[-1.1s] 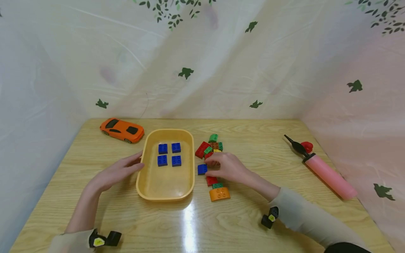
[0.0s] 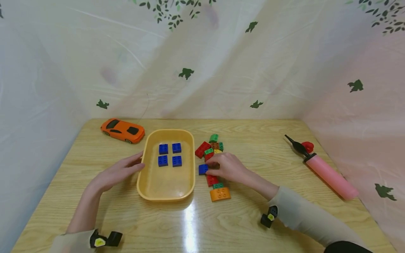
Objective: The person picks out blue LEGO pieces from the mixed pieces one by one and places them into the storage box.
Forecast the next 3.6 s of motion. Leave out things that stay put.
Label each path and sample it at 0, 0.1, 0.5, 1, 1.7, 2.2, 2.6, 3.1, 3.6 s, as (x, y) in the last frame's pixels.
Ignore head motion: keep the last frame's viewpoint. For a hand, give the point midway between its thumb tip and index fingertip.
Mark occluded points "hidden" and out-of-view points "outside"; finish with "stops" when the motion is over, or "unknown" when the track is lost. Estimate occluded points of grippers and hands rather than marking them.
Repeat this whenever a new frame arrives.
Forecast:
dark blue square LEGO brick: (203, 169) (204, 169) (206, 166) (203, 153) (173, 158) (160, 172) (160, 179) stops
right hand: (206, 169) (206, 169) (209, 166) (206, 154) (176, 158) (163, 172) (163, 179) (164, 181) (170, 166)

